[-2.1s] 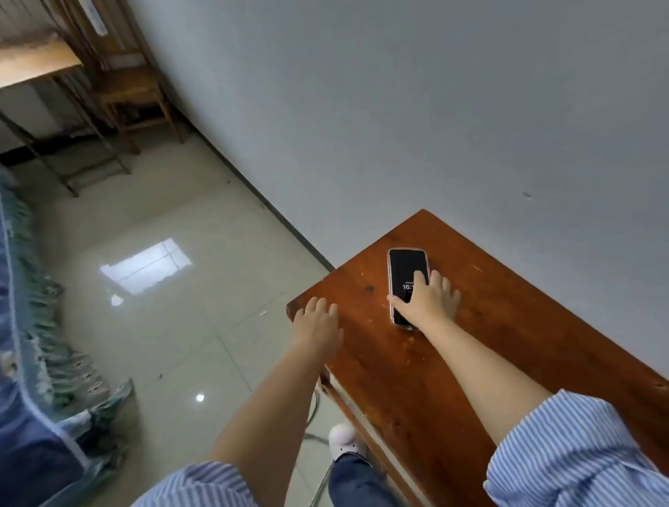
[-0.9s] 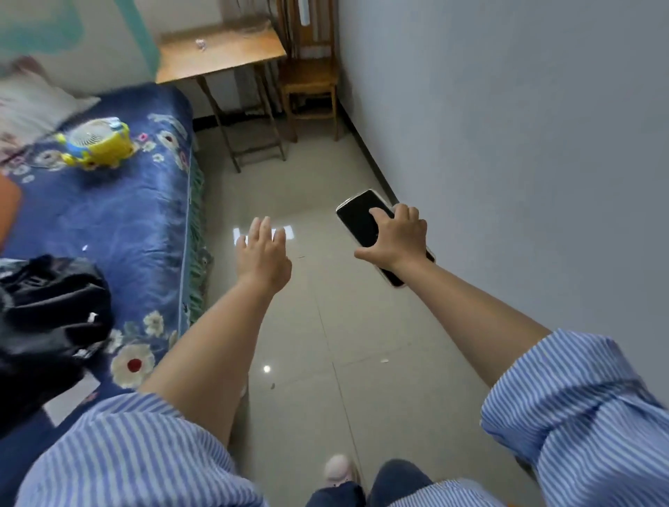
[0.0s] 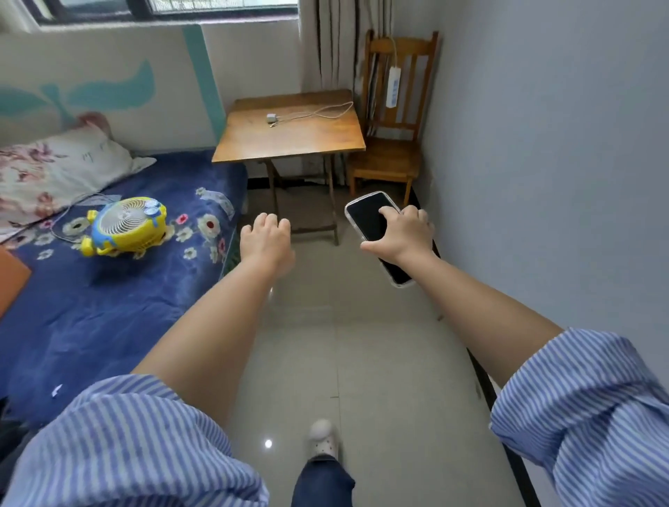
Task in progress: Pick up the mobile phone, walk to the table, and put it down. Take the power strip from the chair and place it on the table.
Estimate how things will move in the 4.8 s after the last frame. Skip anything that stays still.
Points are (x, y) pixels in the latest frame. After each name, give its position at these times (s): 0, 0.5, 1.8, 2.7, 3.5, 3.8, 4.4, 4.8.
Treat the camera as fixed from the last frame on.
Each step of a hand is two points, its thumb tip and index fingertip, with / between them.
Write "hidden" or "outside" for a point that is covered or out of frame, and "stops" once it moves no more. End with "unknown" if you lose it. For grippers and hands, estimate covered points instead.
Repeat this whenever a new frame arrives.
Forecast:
black phone in clear case: (386, 237) (365, 141) (277, 110) (241, 148) (235, 144) stops
left hand: (283, 243)/(282, 223) (293, 146)/(289, 140) (248, 124)/(243, 126) (241, 151)/(235, 154) (349, 88)/(348, 87) (384, 88)/(381, 88) (391, 73)/(386, 72) (397, 49)/(395, 53)
right hand: (362, 242)/(382, 217) (345, 136)/(360, 120) (267, 104)/(271, 101) (246, 133)/(246, 132) (373, 73)/(374, 75) (411, 70)/(410, 71) (419, 48)/(419, 49) (412, 46)/(409, 44)

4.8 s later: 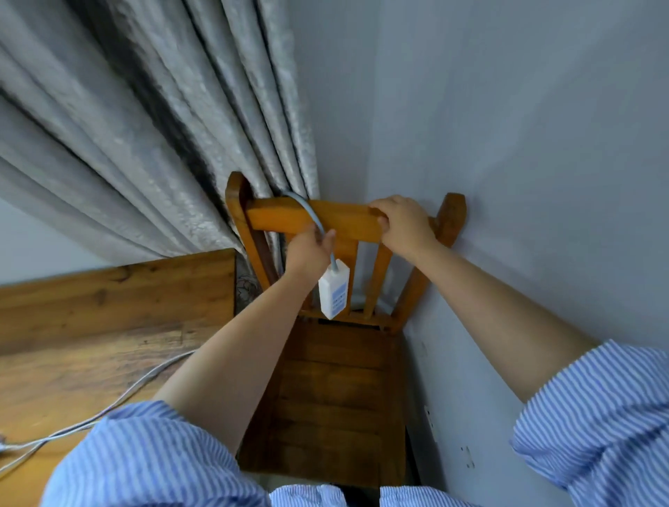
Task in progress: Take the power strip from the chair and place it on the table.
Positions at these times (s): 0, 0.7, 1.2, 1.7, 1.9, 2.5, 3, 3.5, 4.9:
white power strip: (333, 289) (241, 265) (228, 304) (216, 280) (219, 309) (154, 382) outside outside (40, 339)
left hand: (331, 227)/(328, 233) (209, 167)/(217, 183) (210, 184)/(212, 193) (203, 180)/(205, 180) (193, 209)/(197, 209) (148, 278)/(160, 289) outside outside (49, 336)/(75, 322)
right hand: (382, 218)/(369, 202) (356, 210)/(346, 203) (351, 217)/(341, 209) (354, 239)/(354, 240) (350, 234)/(349, 242) (335, 265)/(334, 257) outside outside (145, 343)/(147, 331)

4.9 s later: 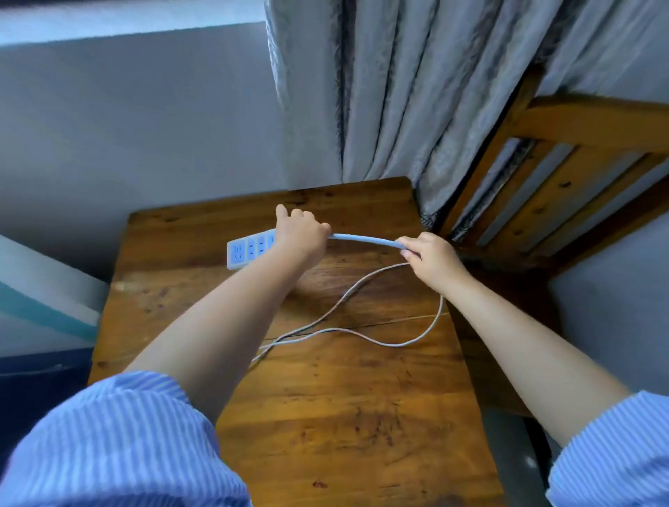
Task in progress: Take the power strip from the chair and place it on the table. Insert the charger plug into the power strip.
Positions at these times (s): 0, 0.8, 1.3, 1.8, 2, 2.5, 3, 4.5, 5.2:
white power strip: (270, 247) (283, 243) stops
white charger with cable: (329, 328) (329, 328) (329, 328) (344, 330) (365, 325) (359, 320) (367, 296) (359, 279) (368, 284)
left hand: (311, 236)/(321, 227) (329, 228)/(330, 217) (224, 315)/(222, 303) (258, 329)/(245, 310) (277, 307)/(276, 294) (231, 301)/(217, 287) (232, 302)/(215, 287) (232, 299)/(215, 285) (244, 309)/(225, 292)
right hand: (404, 248)/(395, 239) (392, 225)/(388, 214) (289, 345)/(286, 321) (331, 323)/(337, 323) (355, 327)/(352, 310) (279, 332)/(301, 300) (289, 250)/(290, 230) (269, 236)/(262, 230) (318, 352)/(315, 345)

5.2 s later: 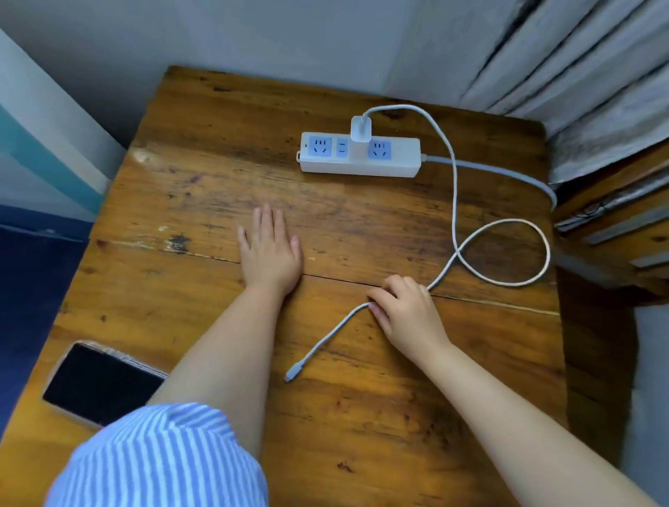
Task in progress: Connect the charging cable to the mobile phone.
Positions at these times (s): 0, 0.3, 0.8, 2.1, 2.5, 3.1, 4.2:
black phone in clear case: (107, 388) (107, 388) (107, 388) (183, 422) (194, 420) (196, 425) (194, 334)
white charger with cable: (458, 251) (474, 275) (523, 258) (418, 352) (417, 352) (415, 349) (444, 294)
left hand: (291, 234)/(272, 205) (302, 308)/(292, 275) (214, 380)/(247, 321) (175, 492)/(204, 381) (182, 487)/(209, 382) (174, 503)/(203, 394) (208, 372)/(238, 291)
right hand: (375, 315)/(375, 307) (403, 339)/(401, 337) (392, 356)/(374, 328) (250, 446)/(251, 441) (243, 443)/(247, 434) (261, 461)/(265, 471) (346, 369)/(333, 355)

